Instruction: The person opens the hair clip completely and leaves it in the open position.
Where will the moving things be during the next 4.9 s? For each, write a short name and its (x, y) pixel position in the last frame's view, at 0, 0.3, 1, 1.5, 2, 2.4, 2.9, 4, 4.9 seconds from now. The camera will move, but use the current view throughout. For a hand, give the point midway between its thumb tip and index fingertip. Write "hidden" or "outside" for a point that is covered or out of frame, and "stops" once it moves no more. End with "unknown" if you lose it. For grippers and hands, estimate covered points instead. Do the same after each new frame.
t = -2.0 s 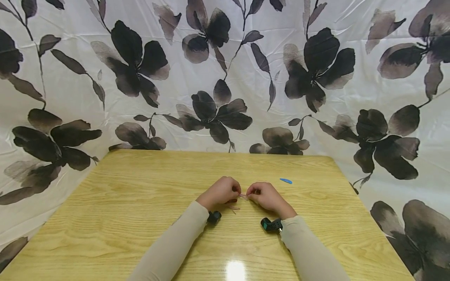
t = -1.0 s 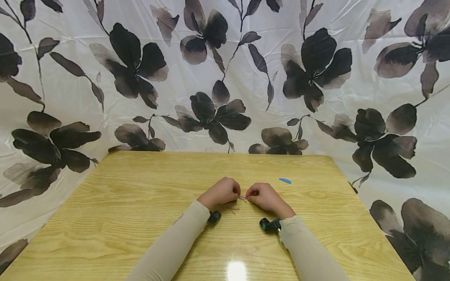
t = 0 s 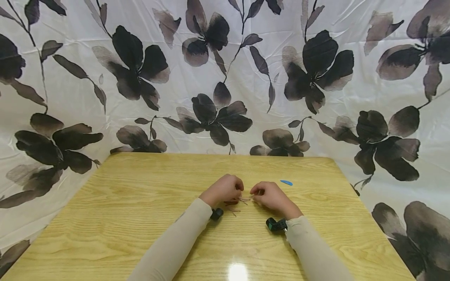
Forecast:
left hand: (235, 190) (241, 187) (254, 179) (260, 177) (266, 178) (268, 179) (272, 178) stops
right hand: (244, 195) (249, 191) (263, 181) (270, 178) (276, 178) (280, 179) stops

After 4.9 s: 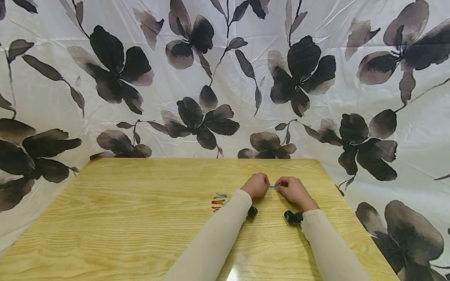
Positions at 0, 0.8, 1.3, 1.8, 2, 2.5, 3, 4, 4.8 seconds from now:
blue hair clip: (274, 187) (268, 187) (264, 188) (259, 187) (256, 187) (249, 187) (241, 187) (227, 192) (223, 194)
left hand: (261, 185) (257, 186) (252, 186) (247, 185) (245, 185) (238, 185) (230, 186) (216, 190) (213, 193)
right hand: (269, 185) (265, 185) (261, 187) (255, 186) (252, 186) (245, 186) (238, 187) (224, 190) (221, 192)

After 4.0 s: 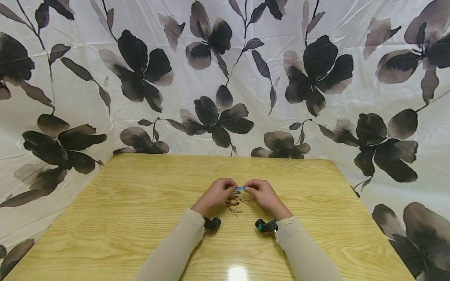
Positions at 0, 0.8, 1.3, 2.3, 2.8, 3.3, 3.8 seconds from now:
blue hair clip: (240, 188) (237, 191) (237, 191) (244, 189) (248, 191) (250, 193) (251, 195)
left hand: (230, 187) (227, 189) (227, 188) (233, 187) (237, 188) (239, 193) (239, 194)
right hand: (238, 187) (235, 188) (236, 188) (241, 187) (245, 187) (247, 190) (247, 191)

